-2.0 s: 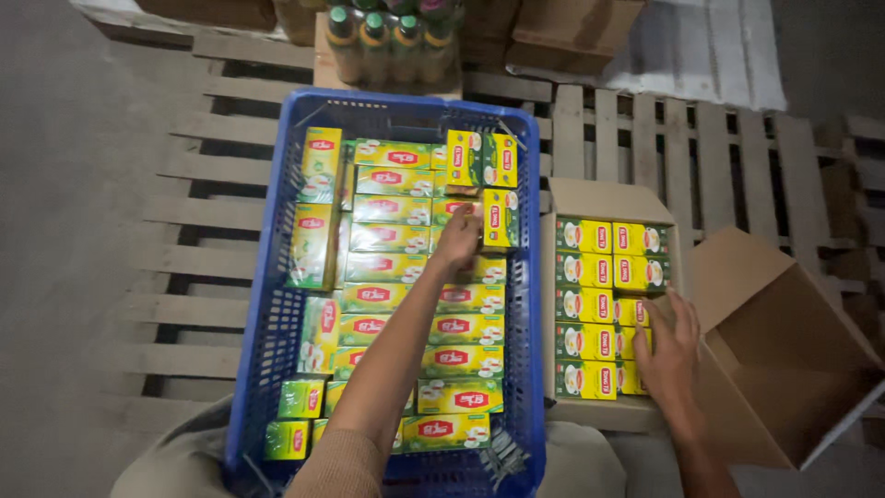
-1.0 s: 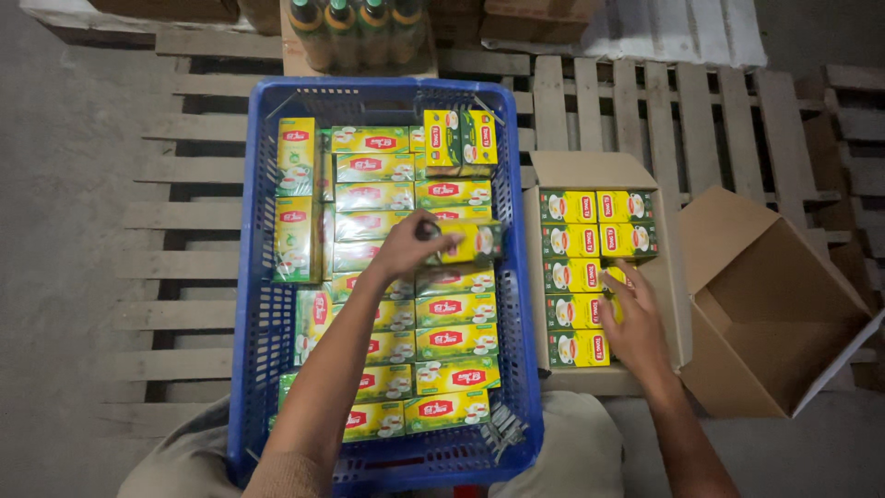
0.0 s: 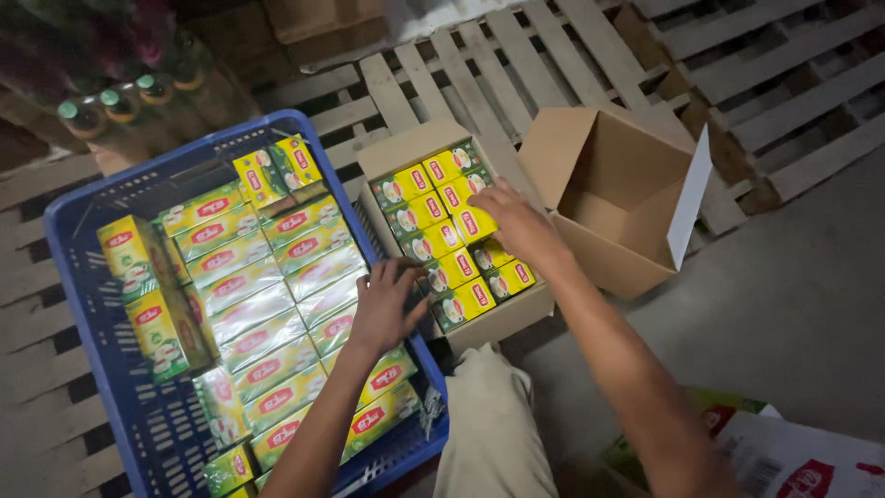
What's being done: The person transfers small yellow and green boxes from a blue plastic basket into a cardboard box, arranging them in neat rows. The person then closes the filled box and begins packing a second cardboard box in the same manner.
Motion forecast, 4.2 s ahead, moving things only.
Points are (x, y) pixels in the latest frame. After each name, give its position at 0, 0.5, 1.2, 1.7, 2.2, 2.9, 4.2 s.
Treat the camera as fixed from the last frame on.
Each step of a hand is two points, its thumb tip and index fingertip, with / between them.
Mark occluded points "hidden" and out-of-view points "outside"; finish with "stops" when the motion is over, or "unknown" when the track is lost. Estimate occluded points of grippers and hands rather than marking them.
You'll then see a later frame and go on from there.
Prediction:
small yellow and green tea box: (259, 177) (259, 177) (259, 177) (259, 177) (259, 177) (283, 232) (487, 237)
left hand: (430, 301)/(425, 279) (427, 296)/(420, 274) (428, 302)/(426, 271) (346, 266)/(330, 236) (250, 225)/(226, 161) (278, 271)/(254, 223) (441, 321)/(429, 285)
right hand: (497, 235)/(472, 203) (489, 216)/(465, 203) (482, 244)/(460, 204) (497, 241)/(464, 210) (435, 238)/(428, 210) (431, 238)/(424, 213) (503, 252)/(484, 215)

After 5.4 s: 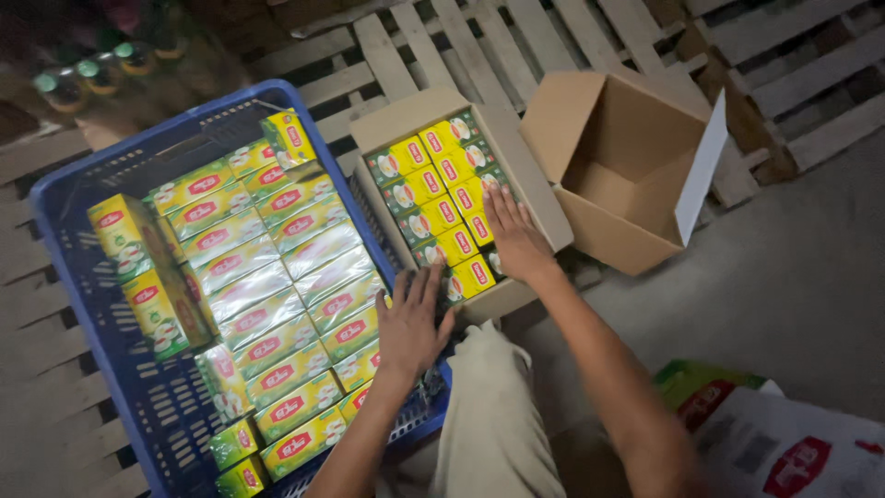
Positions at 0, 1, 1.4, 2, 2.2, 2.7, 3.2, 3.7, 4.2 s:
small yellow and green tea box: (289, 138) (274, 143) (267, 170) (264, 164) (236, 161) (229, 179) (413, 246) (510, 253) (499, 255)
left hand: (452, 310)/(438, 262) (282, 138)/(248, 124) (248, 180)/(236, 155) (316, 196)/(269, 167) (262, 179)/(232, 170) (242, 195)/(220, 203) (415, 248)/(377, 218) (459, 312)/(453, 276) (477, 322)/(469, 285)
right hand: (498, 258)/(486, 197) (516, 247)/(503, 202) (520, 249)/(503, 203) (519, 245)/(504, 210) (517, 241)/(500, 211) (509, 231)/(496, 210) (450, 279)/(428, 196) (527, 264)/(505, 230) (515, 248)/(489, 231)

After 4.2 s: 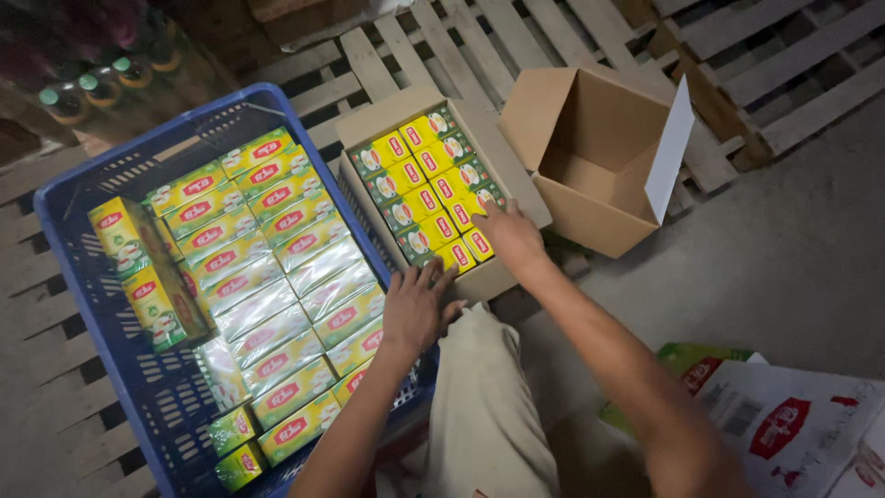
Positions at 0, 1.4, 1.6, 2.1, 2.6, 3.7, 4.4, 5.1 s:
white-topped cardboard carton of tea boxes: (433, 196) (433, 196) (434, 195) (451, 188) (454, 189) (450, 177) (454, 184) (450, 188)
left hand: (465, 304)/(456, 270) (450, 250)/(426, 220) (424, 254)/(385, 232) (469, 258)/(438, 244) (461, 262)/(418, 239) (355, 151)/(334, 146) (483, 206)/(426, 175) (481, 216)/(422, 175)
right hand: (500, 236)/(475, 221) (458, 234)/(462, 204) (509, 217)/(544, 193) (546, 186)/(542, 178) (603, 231)/(576, 248) (466, 227)/(487, 192) (490, 221)/(504, 190) (500, 200)/(513, 163)

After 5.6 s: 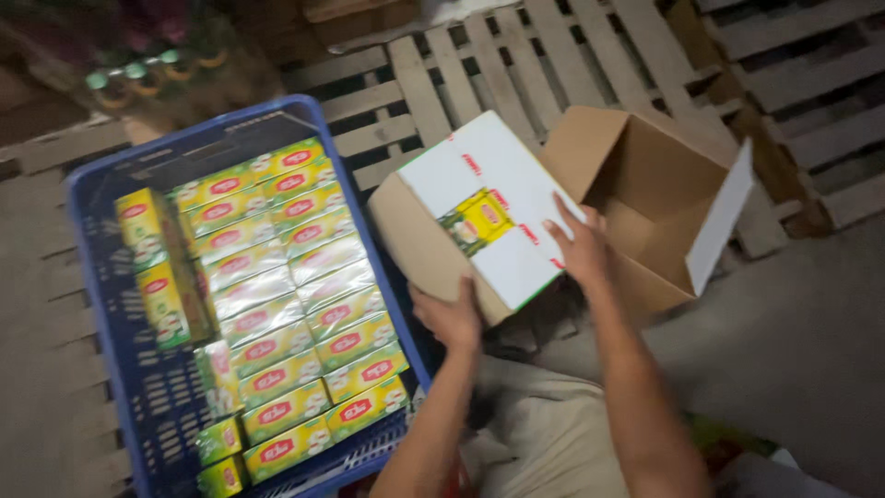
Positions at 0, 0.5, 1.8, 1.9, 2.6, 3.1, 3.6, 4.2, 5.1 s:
white-topped cardboard carton of tea boxes: (481, 219) (486, 219) (476, 218) (475, 221) (723, 313) outside outside outside hidden
left hand: (465, 278)/(410, 282) (503, 290)/(446, 269) (493, 248)/(427, 235) (485, 246)/(433, 240) (687, 392)/(617, 298) outside outside outside (578, 246)/(571, 225)
right hand: (545, 226)/(553, 199) (550, 224)/(566, 195) (520, 236)/(536, 203) (516, 231)/(536, 204) (816, 412)/(836, 376) outside outside outside (685, 279)/(733, 264)

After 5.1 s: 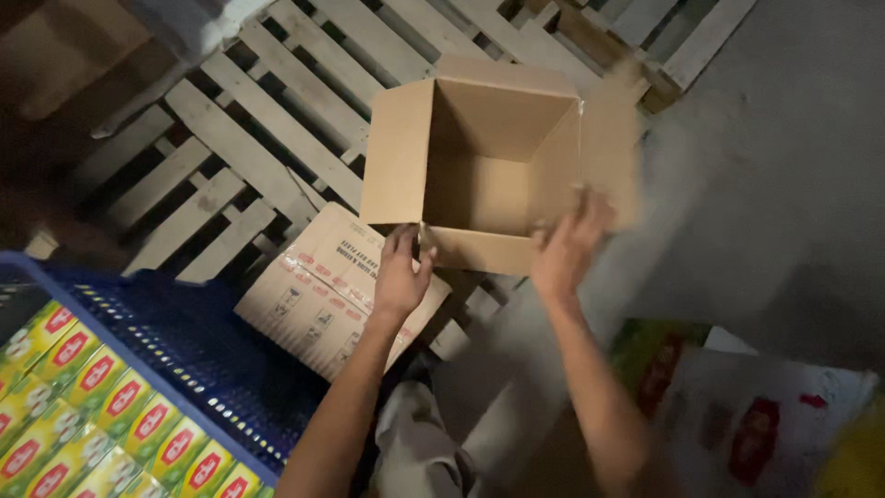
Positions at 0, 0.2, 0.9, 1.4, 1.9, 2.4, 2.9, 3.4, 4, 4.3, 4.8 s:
open brown cardboard box: (498, 166) (494, 165) (462, 140) (343, 288) (354, 279) (304, 321) stops
long yellow and green tea box: hidden hidden hidden hidden hidden outside outside outside (274, 317) (343, 227) (335, 246)
left hand: (432, 249)/(417, 226) (439, 224)/(413, 206) (398, 290)/(335, 263) (329, 483)/(259, 465) outside outside outside outside outside/(232, 485) outside/(304, 486) outside
right hand: (547, 231)/(581, 198) (570, 233)/(574, 232) (608, 239)/(604, 222) (476, 279)/(471, 261) (415, 332)/(411, 300) outside (230, 495)/(208, 489) outside (312, 332)/(262, 298) (364, 239)/(329, 218) (341, 246)/(332, 239)

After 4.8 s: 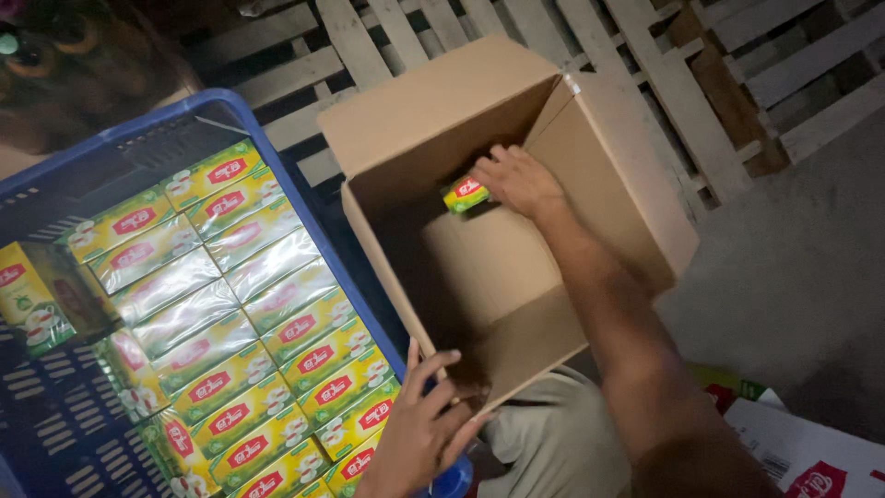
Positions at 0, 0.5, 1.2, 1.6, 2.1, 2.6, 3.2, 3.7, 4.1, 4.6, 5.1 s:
long yellow and green tea box: (477, 187) (474, 204) (471, 201) (463, 200) stops
long yellow and green tea box: (28, 297) (28, 297) (28, 297) (28, 297) (13, 298) (10, 303) (146, 286) (412, 329) (488, 219) (476, 217) (477, 221)
left hand: (489, 416)/(485, 399) (492, 442)/(485, 427) (487, 445)/(476, 425) (326, 460)/(309, 427) (102, 315)/outside (60, 324)/outside (70, 381)/(56, 347) (378, 364)/(327, 292) (442, 381)/(429, 346) (436, 368)/(431, 350) (436, 368)/(431, 350)
right hand: (486, 188)/(480, 178) (483, 213)/(480, 213) (490, 202)/(490, 200) (467, 266)/(461, 242) (399, 366)/(390, 349) (393, 369)/(384, 347) (367, 390)/(343, 354) (455, 352)/(415, 306) (518, 235)/(496, 196) (485, 210)/(473, 199) (496, 215)/(484, 207)

